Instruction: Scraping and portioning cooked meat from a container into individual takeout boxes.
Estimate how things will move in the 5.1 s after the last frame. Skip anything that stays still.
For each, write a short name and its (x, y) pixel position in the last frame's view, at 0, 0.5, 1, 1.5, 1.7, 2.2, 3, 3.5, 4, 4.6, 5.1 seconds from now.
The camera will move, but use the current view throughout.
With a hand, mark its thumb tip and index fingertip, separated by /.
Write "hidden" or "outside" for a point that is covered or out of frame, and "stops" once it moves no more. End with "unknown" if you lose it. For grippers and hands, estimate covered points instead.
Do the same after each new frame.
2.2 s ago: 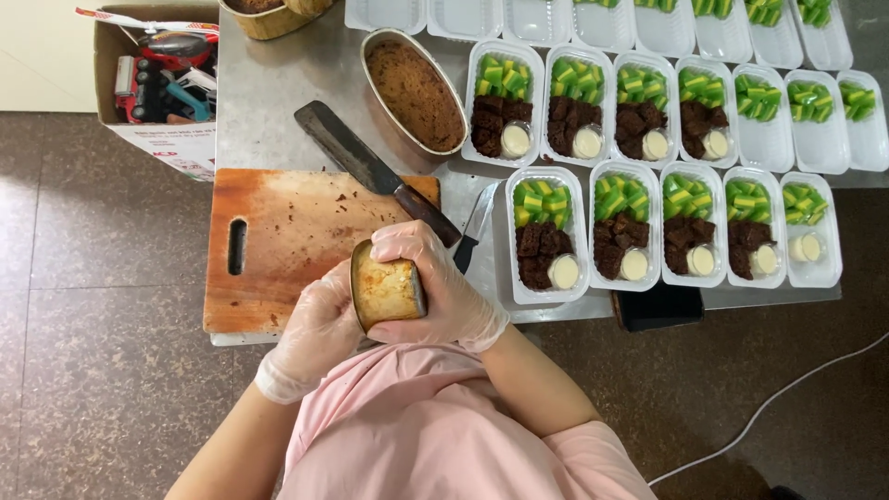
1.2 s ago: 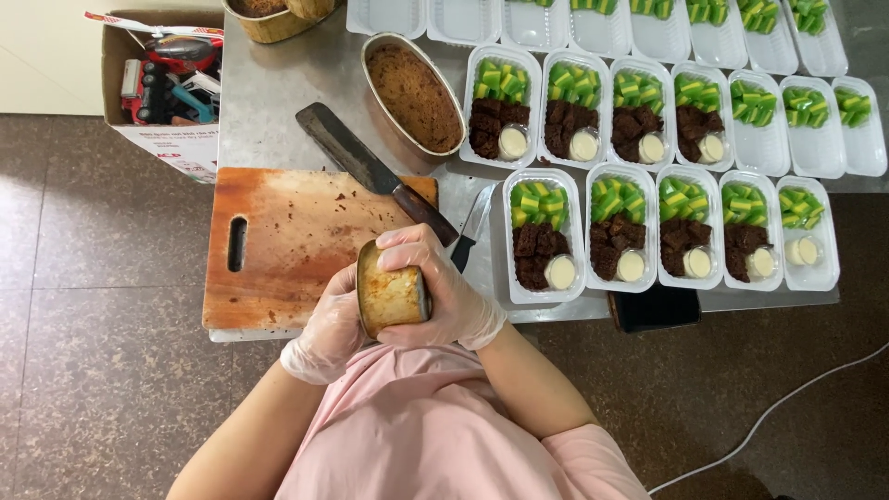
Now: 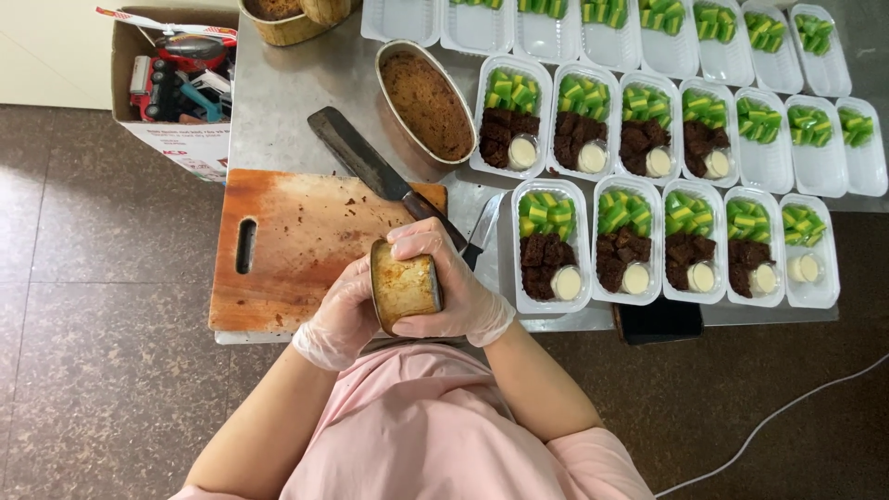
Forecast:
oval metal tin of cooked meat: (406, 286) (408, 288) (405, 281) (404, 272) (399, 272) (391, 285) (391, 283) (322, 264) (333, 260) stops
small knife with black handle: (482, 236) (482, 236) (482, 236) (482, 236) (482, 236) (482, 236) (482, 236) (482, 236) (482, 228) (484, 218) (356, 208)
left hand: (385, 272)/(407, 251) (394, 283)/(415, 264) (393, 276)/(406, 257) (407, 260)/(406, 254) (402, 259)/(404, 253) (403, 275)/(397, 263) (401, 286)/(401, 257) (398, 282)/(388, 266) (388, 281)/(373, 250) (390, 281)/(378, 248) (375, 283)/(354, 228)
right hand: (395, 329)/(398, 254) (402, 333)/(400, 260) (403, 325)/(398, 249) (397, 308)/(397, 234) (393, 312)/(395, 238) (378, 325)/(387, 254) (379, 327)/(385, 256) (469, 251)/(485, 219) (480, 270)/(514, 232) (543, 249)/(560, 237) (442, 228)/(459, 203)

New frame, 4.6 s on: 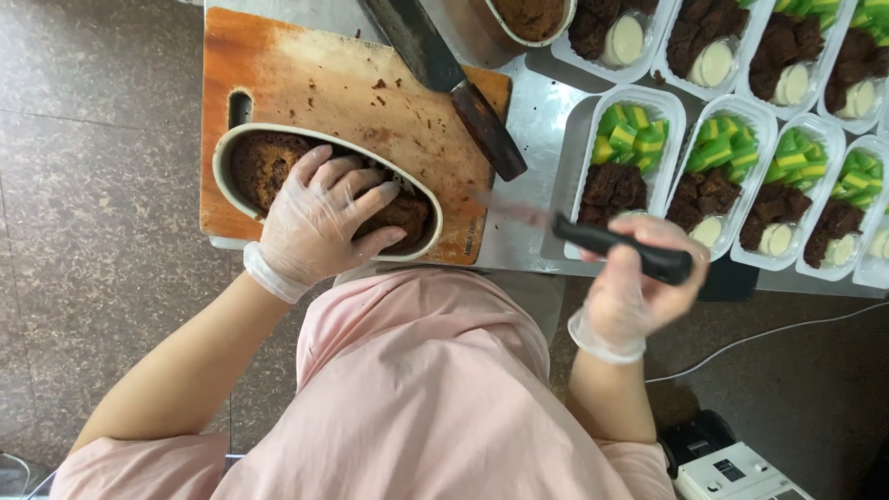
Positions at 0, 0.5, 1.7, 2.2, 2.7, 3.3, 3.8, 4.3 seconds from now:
oval metal tin of cooked meat: (328, 193) (326, 189) (330, 207) (334, 202) (334, 212) (313, 200) (324, 196) (333, 198)
large dark knife with wooden handle: (440, 67) (440, 67) (338, 208) (410, 94) (370, 218) (339, 259) (379, 255) (488, 184)
small knife with black handle: (569, 231) (360, 135) stops
left hand: (400, 233)/(388, 186) (380, 233)/(356, 152) (380, 256)/(362, 210) (379, 246)/(358, 204) (403, 269)/(387, 211) (413, 261)/(424, 226) (411, 251)/(413, 228) (406, 246)/(401, 233)
right hand: (620, 247)/(648, 231) (475, 159)/(506, 129) (367, 216)/(302, 188) outside (347, 99)/(403, 76) (255, 259)/(298, 246) (306, 247)/(347, 216) (588, 51)/(606, 52)

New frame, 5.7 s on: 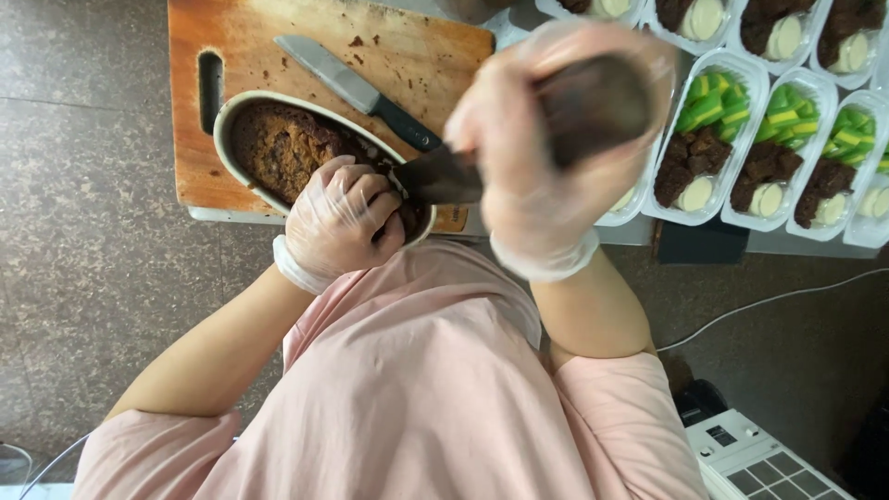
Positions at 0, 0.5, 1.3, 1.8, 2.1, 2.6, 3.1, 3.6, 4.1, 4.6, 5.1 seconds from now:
oval metal tin of cooked meat: (324, 169) (323, 167) (383, 178) (389, 194) (391, 188) (383, 183) (393, 181) (393, 187) (368, 152) (390, 184) (391, 190)
large dark knife with wooden handle: (465, 167) (497, 144) (646, 192) (538, 183) (525, 175) (453, 172) (458, 41) outside (289, 177) (465, 28) (381, 63)
left hand: (393, 217)/(393, 201) (399, 213)/(402, 191) (347, 195)/(336, 198) (414, 229)/(426, 170) (422, 215)/(408, 157) (402, 215)/(405, 150) (420, 209)/(400, 162) (417, 214)/(409, 162) (414, 210)/(399, 165) (414, 211)/(402, 171) (329, 128)/(328, 104)
right hand: (486, 72)/(542, 49) (625, 19)/(639, 27) outside (831, 182)/(885, 99) (758, 141)/(819, 85) (397, 167)/(407, 117) outside (338, 13)/outside (211, 137)/(224, 113) outside (470, 48)/(516, 14)

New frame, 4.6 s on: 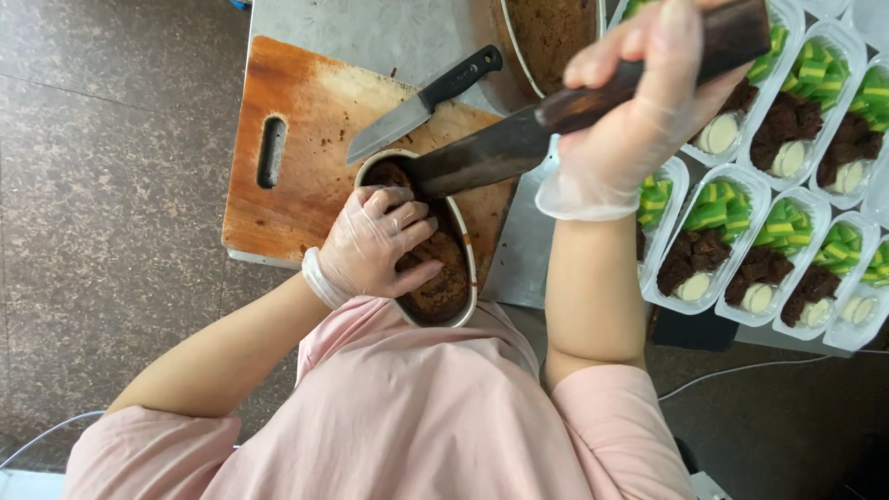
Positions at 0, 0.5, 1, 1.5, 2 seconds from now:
large dark knife with wooden handle: (517, 142) (457, 206) (511, 135) (482, 184) (357, 219)
left hand: (434, 266)/(430, 228) (369, 180)/(372, 158) (369, 175)/(377, 155) (410, 212)/(397, 177) (434, 234)/(411, 201)
right hand: (663, 32)/(679, 22) (532, 204)/(579, 208) (665, 27)/(664, 25) (676, 144)/(698, 112) (392, 327)/(428, 304)

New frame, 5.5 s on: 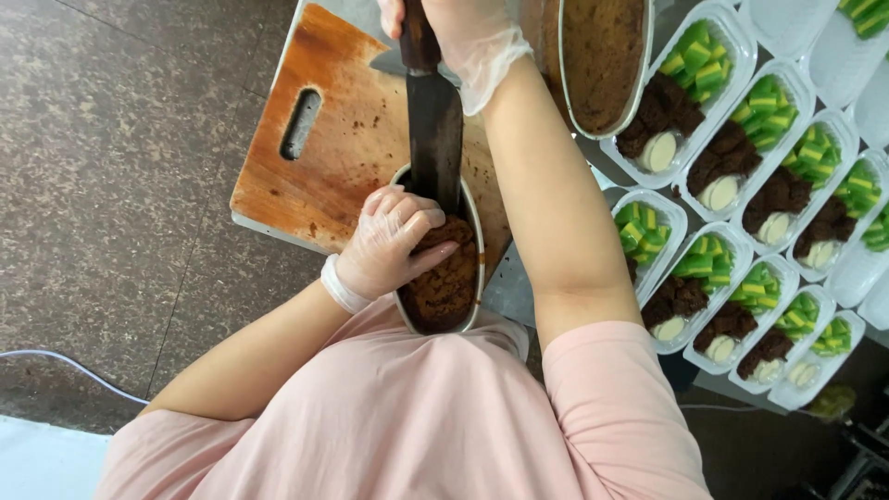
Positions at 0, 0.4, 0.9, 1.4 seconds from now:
oval metal tin of cooked meat: (436, 250) (437, 252) (439, 258) (458, 233)
large dark knife with wooden handle: hidden (437, 128) (445, 161) hidden
left hand: (450, 244)/(440, 220) (452, 249)/(441, 226) (455, 260)/(445, 232) (467, 251)/(495, 193)

